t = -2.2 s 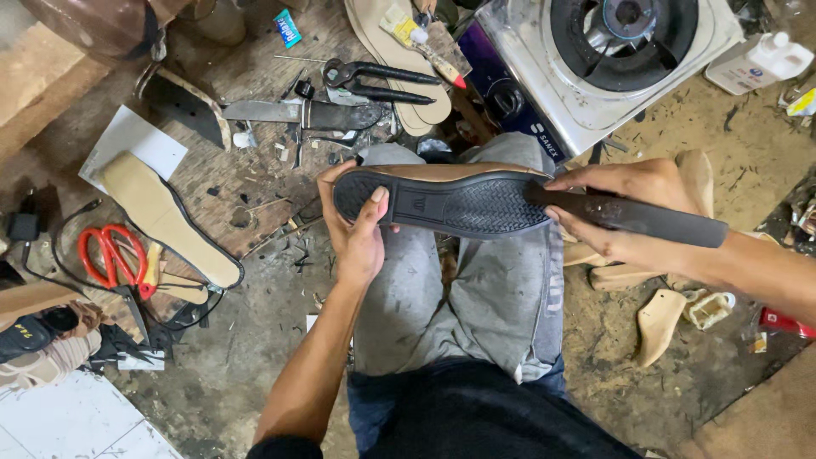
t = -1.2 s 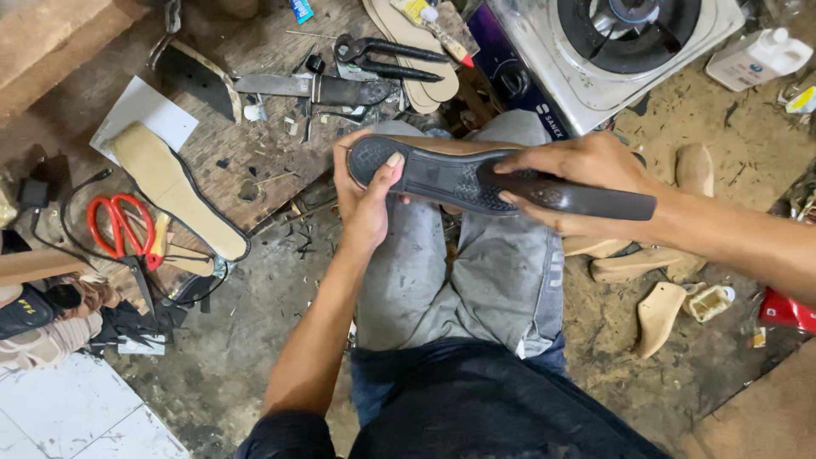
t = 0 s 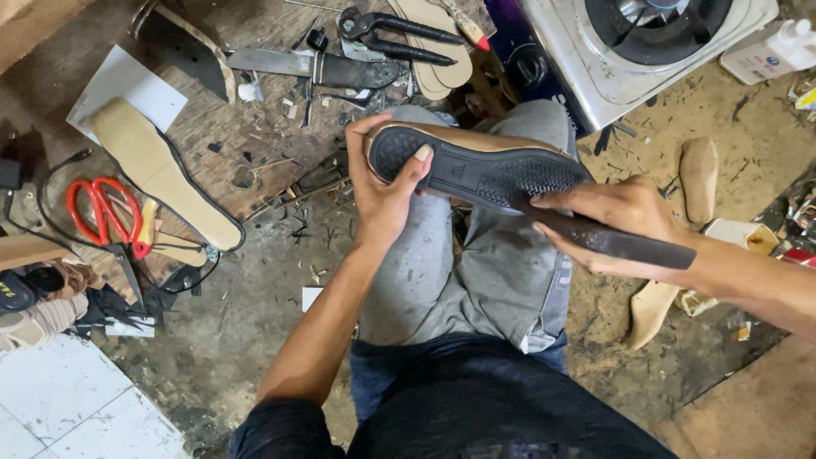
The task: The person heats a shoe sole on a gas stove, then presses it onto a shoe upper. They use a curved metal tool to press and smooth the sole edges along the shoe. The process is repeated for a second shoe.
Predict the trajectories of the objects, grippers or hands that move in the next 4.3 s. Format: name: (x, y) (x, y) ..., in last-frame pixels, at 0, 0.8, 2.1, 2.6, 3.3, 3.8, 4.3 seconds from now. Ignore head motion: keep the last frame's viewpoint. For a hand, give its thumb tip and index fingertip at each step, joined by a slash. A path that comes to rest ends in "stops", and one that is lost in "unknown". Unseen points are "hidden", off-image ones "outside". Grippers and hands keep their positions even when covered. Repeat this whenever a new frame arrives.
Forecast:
bronze shoe on a last with black sole: (477, 170) (468, 148) (468, 139) (472, 139) (468, 141) (476, 149) (480, 244)
curved metal hammer with black handle: (606, 240) (524, 228) (757, 260) (692, 199) (590, 264) (501, 290) (577, 441)
left hand: (427, 154)/(390, 121) (424, 147)/(384, 120) (406, 141)/(371, 117) (407, 141)/(376, 113) (368, 141)/(381, 122) (401, 157)/(377, 126) (497, 279)/(471, 225)
right hand: (548, 225)/(541, 203) (472, 203)/(473, 176) (620, 214)/(599, 209) (606, 184)/(600, 195) (516, 244)/(510, 222) (489, 287)/(492, 265) (570, 242)/(570, 226)

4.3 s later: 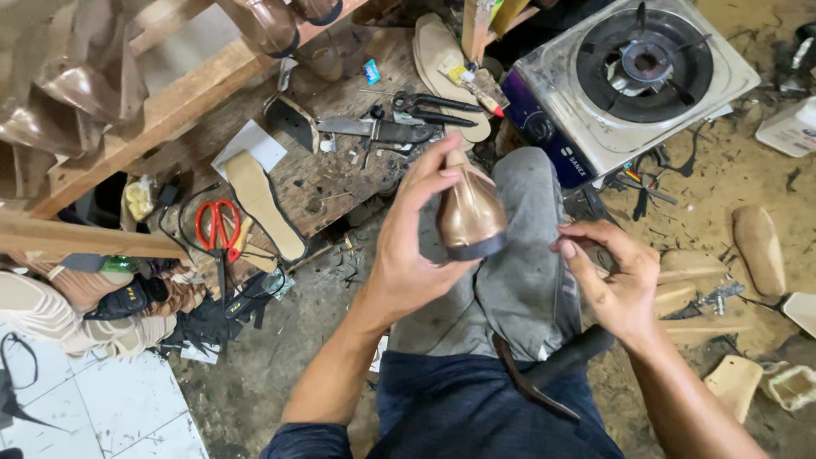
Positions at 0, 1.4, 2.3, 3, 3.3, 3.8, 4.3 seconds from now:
bronze shoe on a last with black sole: (469, 210) (439, 184) outside (188, 27) stops
curved metal hammer with black handle: (548, 370) hidden hidden (429, 71) (403, 84) (422, 86) (422, 86)
bronze shoe upper on a last: (89, 70) (89, 70) (89, 70) (89, 70) (89, 70) (89, 54) (127, 126)
left hand: (486, 245)/(451, 176) (389, 209)/(345, 160) (230, 10)/outside (397, 300)/(374, 278) (269, 237)/(231, 218) (127, 58)/(37, 64) (164, 192)/(93, 193)
right hand: (567, 247)/(566, 234) (464, 275)/(483, 205) (538, 312)/(521, 289) (418, 79)/(403, 51) (405, 95)/(392, 57) (521, 211)/(521, 201) (497, 207)/(495, 187)

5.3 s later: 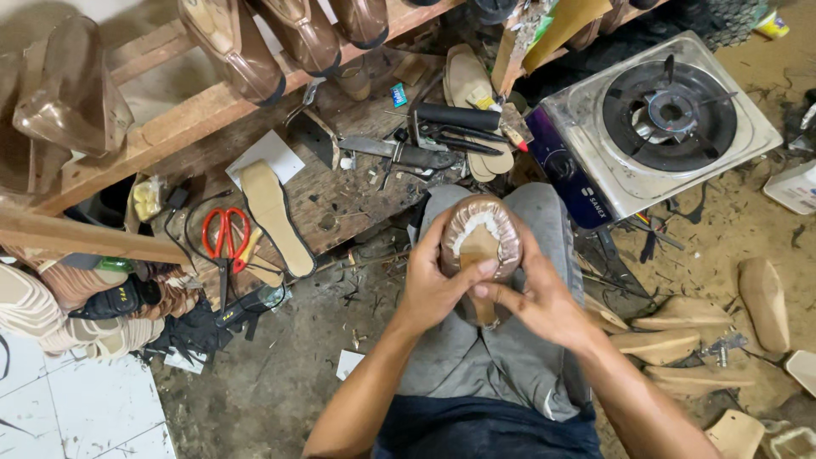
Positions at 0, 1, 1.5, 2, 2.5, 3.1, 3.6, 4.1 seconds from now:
bronze shoe upper on a last: (481, 252) (620, 235) (717, 143) (519, 255) (467, 220) (464, 208) (486, 246) (496, 284)
left hand: (487, 266)/(467, 211) (482, 261)/(468, 211) (460, 283)/(444, 240) (501, 213)/(497, 177) (483, 225)/(461, 180) (477, 219)/(453, 178) (490, 240)/(472, 202) (388, 203)/(384, 189)
right hand: (474, 289)/(501, 207) (660, 270)/(613, 246) (710, 149)/(728, 129) (568, 261)/(517, 249) (515, 191)/(501, 171) (500, 171)/(495, 161) (548, 150)/(533, 138) (555, 220)/(547, 213)

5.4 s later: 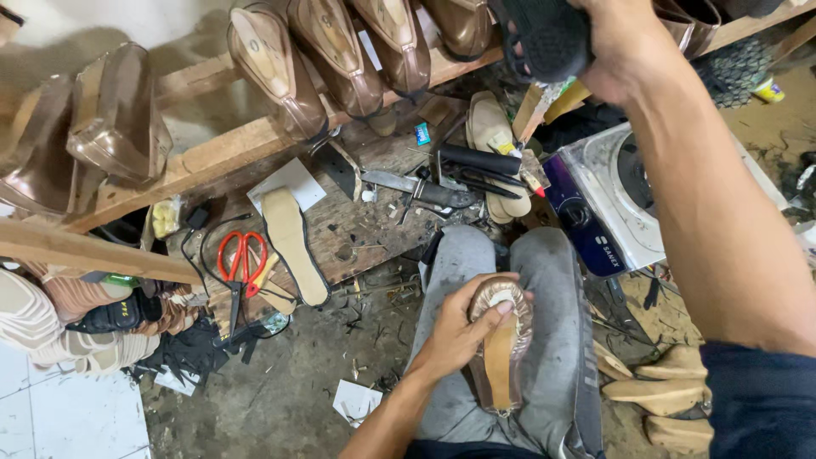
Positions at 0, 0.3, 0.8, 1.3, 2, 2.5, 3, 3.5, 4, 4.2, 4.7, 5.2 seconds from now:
bronze shoe upper on a last: (498, 342) (440, 276) (430, 285) (433, 281) (438, 289) (439, 270) (431, 274) (481, 332) (469, 253) (457, 244) stops
black rubber sole: hidden (625, 166) (749, 114) (761, 131) (769, 87) (772, 159) (764, 94) (709, 220) (601, 295) (553, 277) (482, 282) (474, 293)
left hand: (509, 303)/(517, 273) (447, 274)/(438, 231) (453, 273)/(429, 229) (460, 272)/(438, 229) (468, 284)/(446, 239) (460, 262)/(428, 219) (452, 272)/(427, 235) (487, 309)/(478, 274) (484, 251)/(459, 202) (479, 242)/(457, 194) (482, 258)/(462, 204) (473, 255)/(460, 210)

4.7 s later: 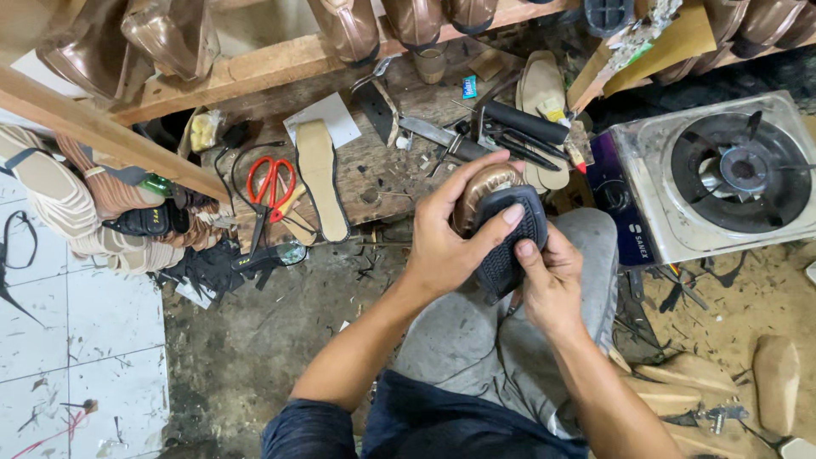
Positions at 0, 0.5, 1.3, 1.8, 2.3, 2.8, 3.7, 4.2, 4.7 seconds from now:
bronze shoe upper on a last: (488, 204) (486, 202) (475, 209) (441, 224) (436, 218) (437, 217) (521, 312) (524, 315) (526, 307)
black rubber sole: (509, 238) (499, 246) (488, 258) (440, 260) (438, 250) (442, 249) (520, 357) (519, 354) (522, 339)
left hand: (514, 212)/(505, 154) (506, 208)/(501, 160) (487, 214)/(490, 176) (420, 200)/(429, 178) (410, 197)/(420, 173) (454, 240)/(420, 167) (500, 359)/(491, 336) (522, 319)/(517, 301) (525, 307)/(517, 291)
right hand: (522, 242)/(514, 228) (515, 247)/(507, 231) (497, 253)/(493, 254) (461, 270)/(464, 282) (452, 254)/(466, 276) (459, 257)/(460, 265) (534, 346)/(571, 311) (543, 332)/(560, 314) (542, 319)/(559, 302)

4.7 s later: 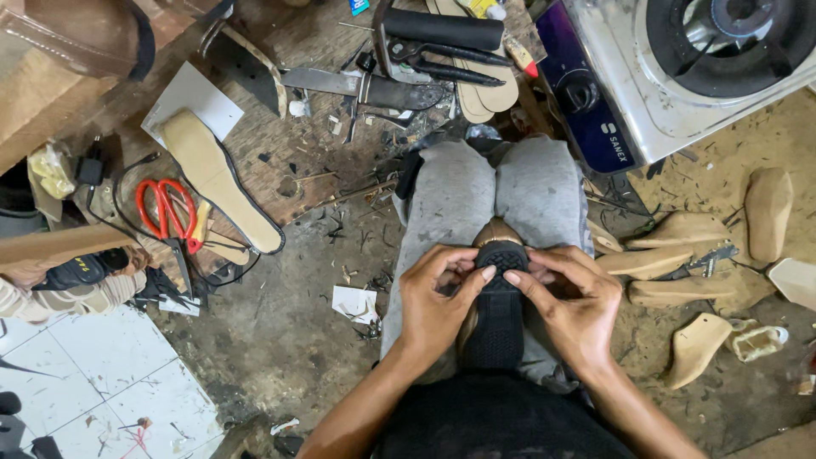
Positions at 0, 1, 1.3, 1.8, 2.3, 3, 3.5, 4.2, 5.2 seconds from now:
bronze shoe upper on a last: (492, 268) (496, 309) (511, 308) (493, 281) (468, 260) (456, 226) (463, 215) (463, 219) (486, 238)
black rubber sole: (495, 306) (497, 343) (523, 352) (500, 314) (479, 291) (464, 252) (471, 243) (499, 237) (502, 258)
left hand: (491, 271)/(478, 253) (523, 311)/(502, 232) (534, 339)/(501, 254) (519, 329)/(516, 291) (471, 308)/(455, 265) (449, 261)/(427, 226) (484, 248)/(467, 204) (528, 243)/(520, 195) (541, 260)/(536, 213)
right hand: (513, 276)/(529, 250) (516, 315)/(537, 213) (533, 361)/(621, 309) (518, 299)/(539, 286) (485, 292)/(513, 262) (494, 256)/(515, 224) (510, 243)/(517, 234) (544, 234)/(557, 217) (552, 257)/(555, 217)

